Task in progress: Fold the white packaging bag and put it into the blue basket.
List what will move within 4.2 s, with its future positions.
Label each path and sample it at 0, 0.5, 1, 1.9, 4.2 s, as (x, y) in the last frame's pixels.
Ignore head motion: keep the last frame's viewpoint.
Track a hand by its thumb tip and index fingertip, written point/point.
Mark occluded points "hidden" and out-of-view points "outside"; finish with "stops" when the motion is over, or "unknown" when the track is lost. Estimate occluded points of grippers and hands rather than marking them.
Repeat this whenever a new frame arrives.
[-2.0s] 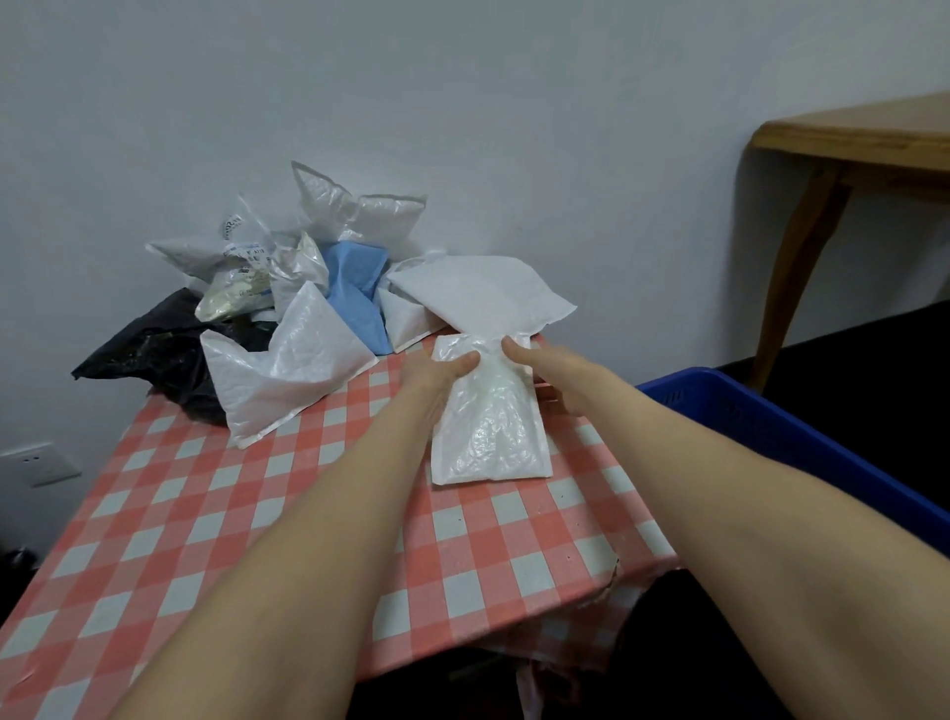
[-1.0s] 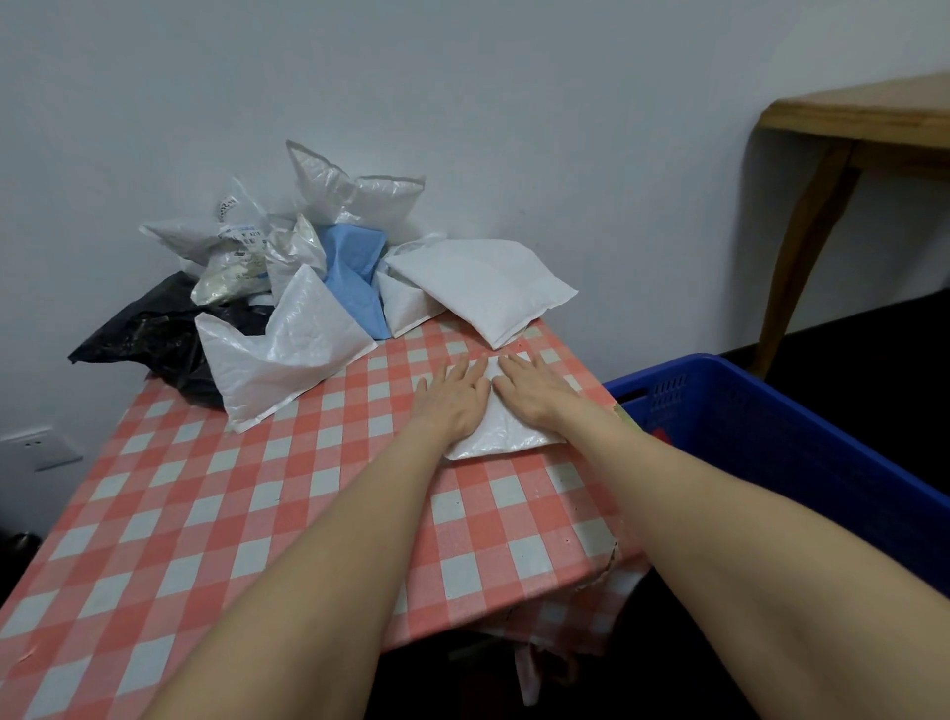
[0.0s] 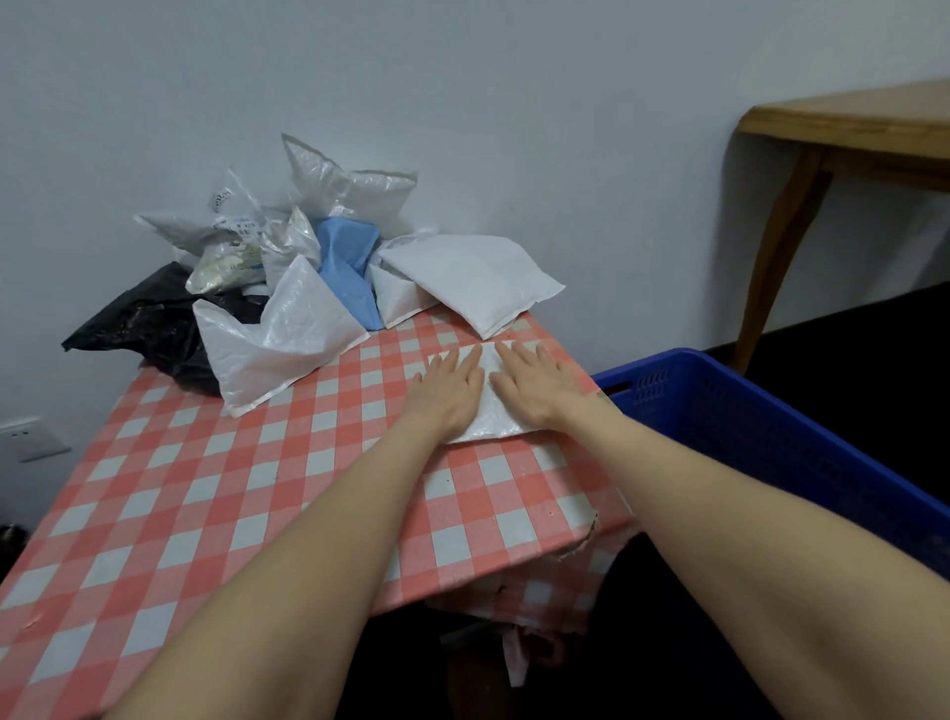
small white bubble mailer: (484, 395) (484, 395) (486, 399) (564, 361) hidden
red plastic bag: hidden (656, 439) (656, 439) (656, 439) (720, 534)
left hand: (474, 366)/(473, 343) (481, 381)/(479, 353) (475, 374)/(473, 354) (526, 352)/(530, 353) (722, 463)/(713, 463)
right hand: (498, 374)/(503, 344) (493, 389)/(510, 359) (494, 388)/(512, 361) (589, 355)/(596, 356) (778, 528)/(802, 542)

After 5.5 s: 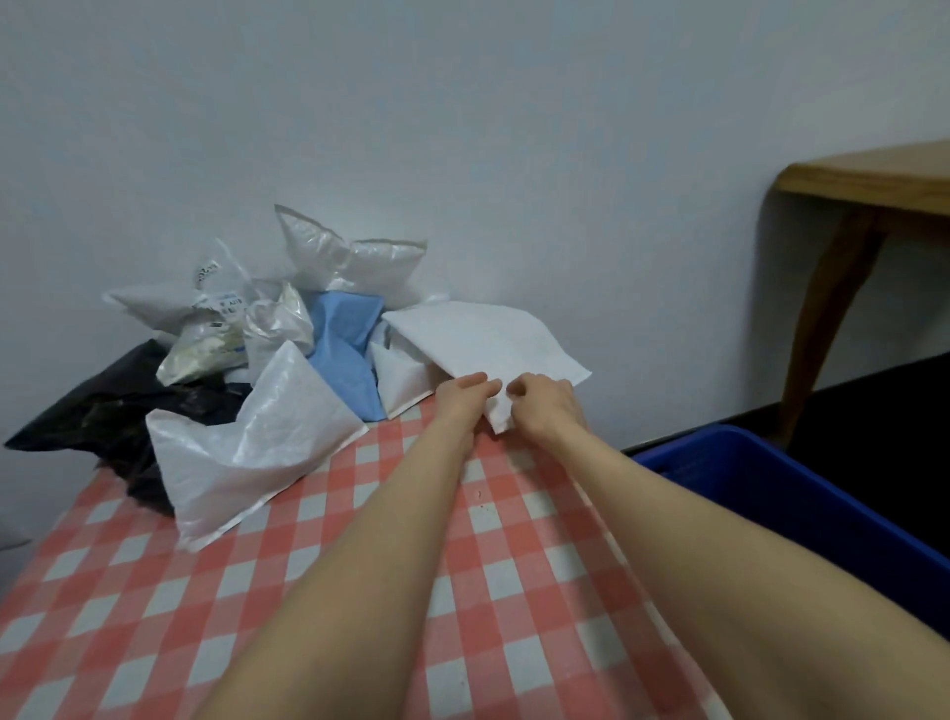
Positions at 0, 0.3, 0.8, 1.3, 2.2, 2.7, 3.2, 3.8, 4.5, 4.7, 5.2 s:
large matte white packaging bag: (493, 350) (510, 340) (506, 494) (511, 509) (527, 470) (526, 487) (511, 520) (491, 514) (490, 506) (489, 507) (502, 525)
left hand: (503, 393)/(500, 392) (433, 390)/(444, 358) (426, 451)/(406, 454) (422, 474)/(404, 450) (435, 376)/(422, 345) (453, 398)/(415, 378) (423, 447)/(359, 403) (464, 447)/(452, 414) (466, 448)/(454, 421) (465, 449)/(456, 425) (459, 452)/(448, 415)
right hand: (528, 399)/(514, 380) (549, 358)/(602, 337) (571, 426)/(567, 419) (607, 428)/(586, 434) (561, 398)/(567, 393) (580, 385)/(584, 400) (588, 440)/(595, 423) (496, 447)/(508, 410) (491, 446)/(506, 416) (492, 446)/(507, 418) (517, 443)/(524, 406)

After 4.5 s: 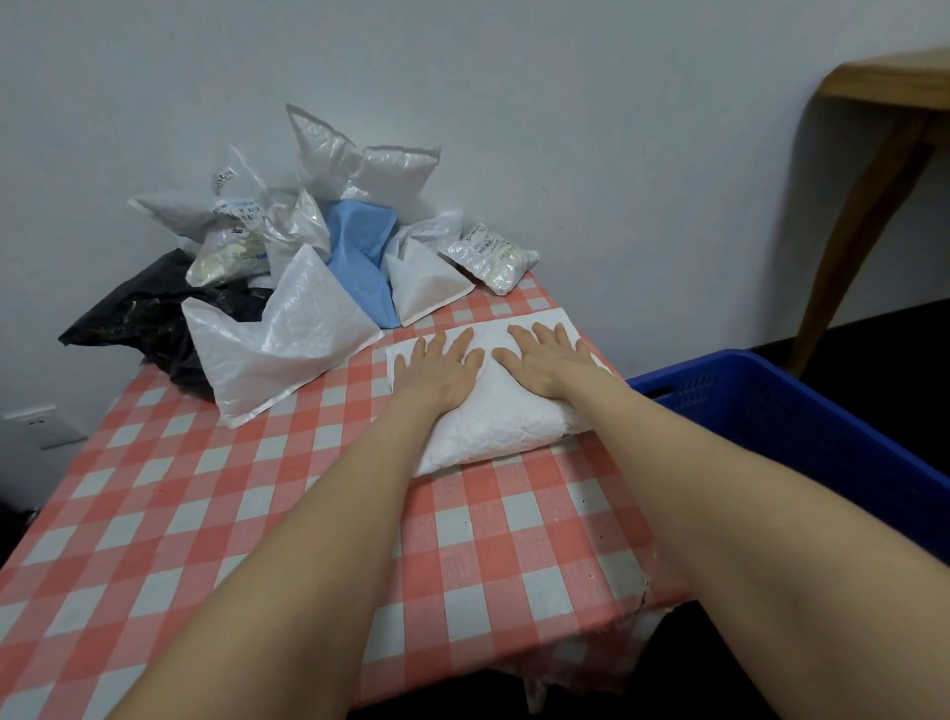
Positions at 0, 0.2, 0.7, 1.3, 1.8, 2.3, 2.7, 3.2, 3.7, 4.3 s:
large matte white packaging bag: (494, 390) (494, 391) (501, 395) (503, 385) (503, 385) (502, 387) (494, 402) (500, 316) (503, 390) (510, 390)
left hand: (475, 348)/(465, 327) (474, 350)/(467, 331) (468, 347)/(459, 317) (496, 401)/(477, 356) (497, 404)/(478, 359) (485, 400)/(477, 358) (478, 326)/(457, 293) (439, 286)/(412, 296) (443, 328)/(413, 314) (481, 347)/(476, 326)
right hand: (499, 347)/(515, 324) (499, 347)/(515, 325) (522, 340)/(531, 310) (507, 400)/(528, 352) (507, 400)/(528, 353) (510, 400)/(529, 354) (509, 372)/(525, 334) (548, 304)/(564, 272) (526, 330)/(537, 303) (517, 343)/(520, 324)

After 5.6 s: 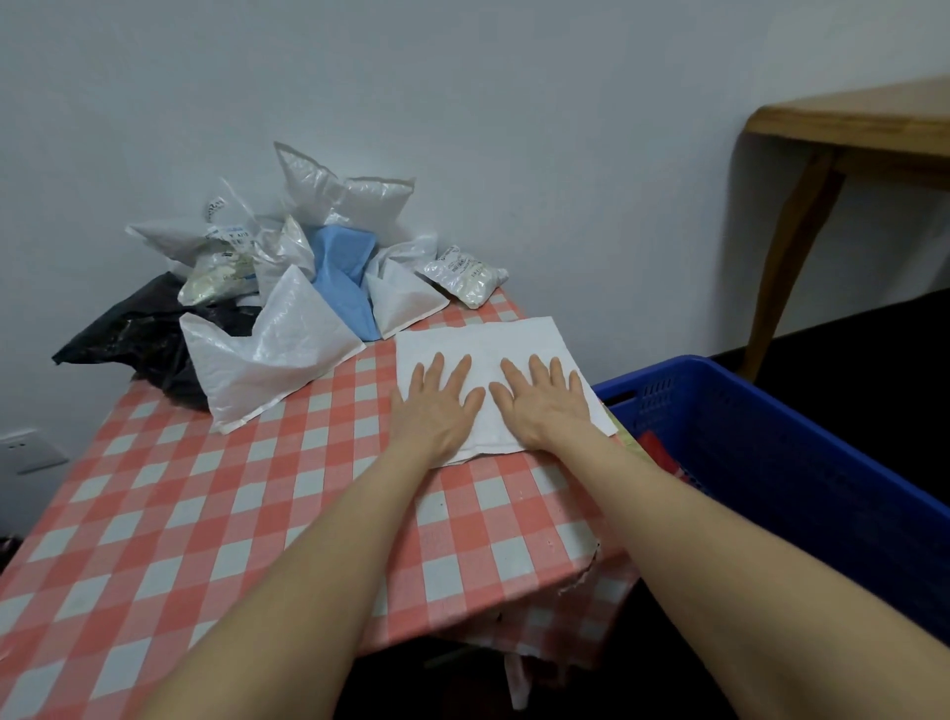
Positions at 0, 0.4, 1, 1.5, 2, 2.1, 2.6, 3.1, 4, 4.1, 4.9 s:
large matte white packaging bag: (490, 386) (490, 385) (489, 386) (496, 392) (547, 347) (578, 333) (682, 408) (661, 486) (633, 488) (633, 488) hidden
left hand: (477, 387)/(464, 352) (478, 389)/(463, 355) (476, 389)/(463, 354) (426, 361)/(397, 339) (485, 323)/(470, 301) (501, 305)/(507, 289) (626, 355)/(639, 340) (601, 377)/(594, 362) (598, 353)/(601, 333) (592, 338)/(597, 320) (383, 320)/(377, 291)
right hand: (498, 383)/(509, 356) (496, 384)/(508, 359) (496, 385)/(508, 359) (550, 357)/(581, 326) (597, 353)/(606, 368) (633, 349)/(636, 360) (715, 472)/(716, 462) (681, 515)/(682, 518) (654, 442)/(654, 444) (647, 414)/(643, 414) (439, 316)/(449, 306)

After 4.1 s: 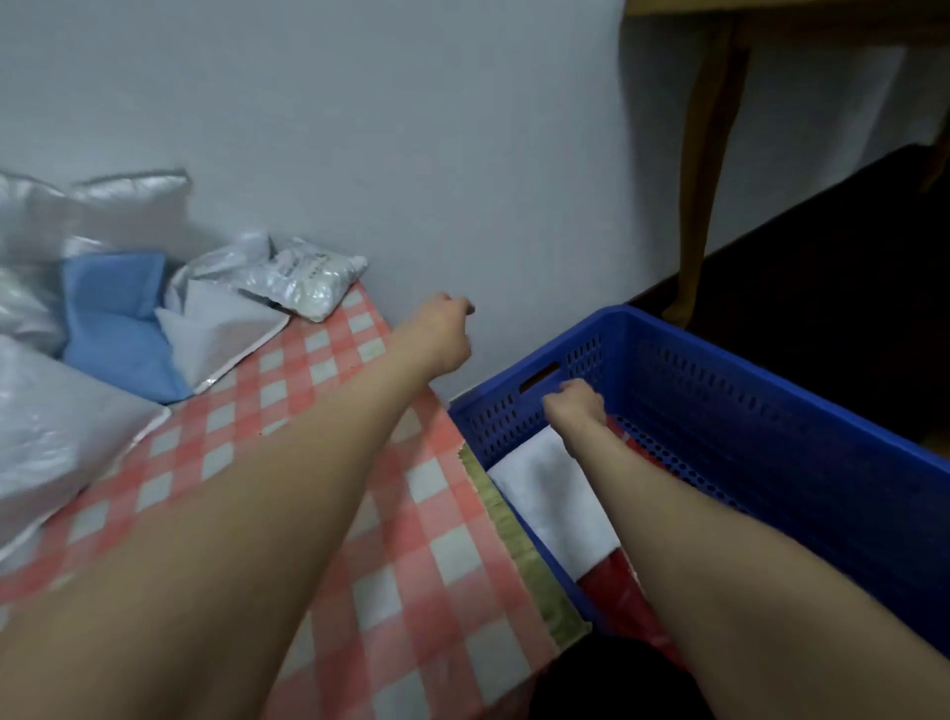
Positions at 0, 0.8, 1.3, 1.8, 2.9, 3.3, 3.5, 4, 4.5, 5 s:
glossy white mailer with shipping label: (59, 430) (59, 430) (130, 409) (271, 384) (299, 365) (339, 391) (344, 398) (339, 409) (343, 416) (348, 420)
left hand: (458, 330)/(466, 300) (123, 390)/(114, 346) (22, 410)/outside (174, 367)/(126, 386) (105, 364)/(84, 387) (193, 451)/(160, 392) (200, 492)/(165, 395) (196, 418)/(207, 372) (239, 445)/(226, 403) (247, 447)/(236, 408)
right hand: (552, 403)/(551, 400) (207, 366)/(234, 340) (198, 399)/(233, 373) (165, 327)/(205, 338) (341, 402)/(293, 403) (329, 373)/(355, 359) (347, 385)/(343, 389) (283, 403)/(284, 354) (284, 425)/(294, 379) (276, 431)/(298, 385)

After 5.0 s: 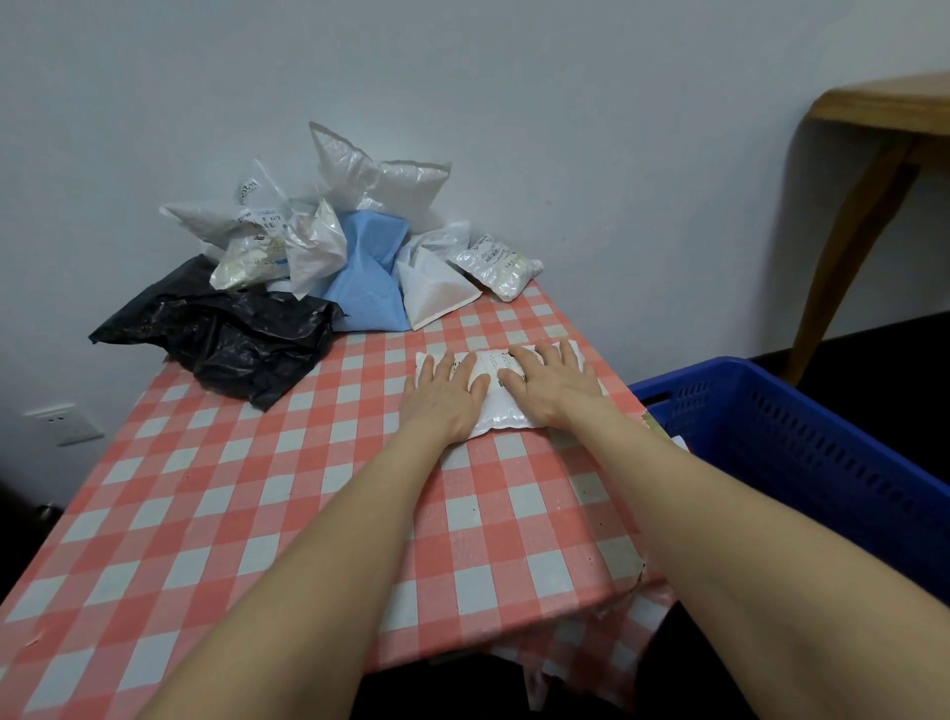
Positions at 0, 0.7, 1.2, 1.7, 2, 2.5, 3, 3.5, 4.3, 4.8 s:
left hand: (480, 374)/(466, 348) (477, 377)/(465, 351) (482, 352)/(476, 325) (487, 380)/(487, 350) (484, 382)/(484, 351) (485, 376)/(475, 348) (487, 327)/(458, 330) (454, 342)/(441, 314) (493, 359)/(489, 334) (502, 372)/(500, 337)
right hand: (506, 368)/(514, 343) (506, 369)/(514, 343) (509, 354)/(520, 325) (502, 370)/(510, 345) (502, 372)/(509, 346) (563, 348)/(591, 331) (545, 324)/(541, 310) (531, 336)/(546, 306) (507, 356)/(509, 335) (523, 372)/(526, 339)

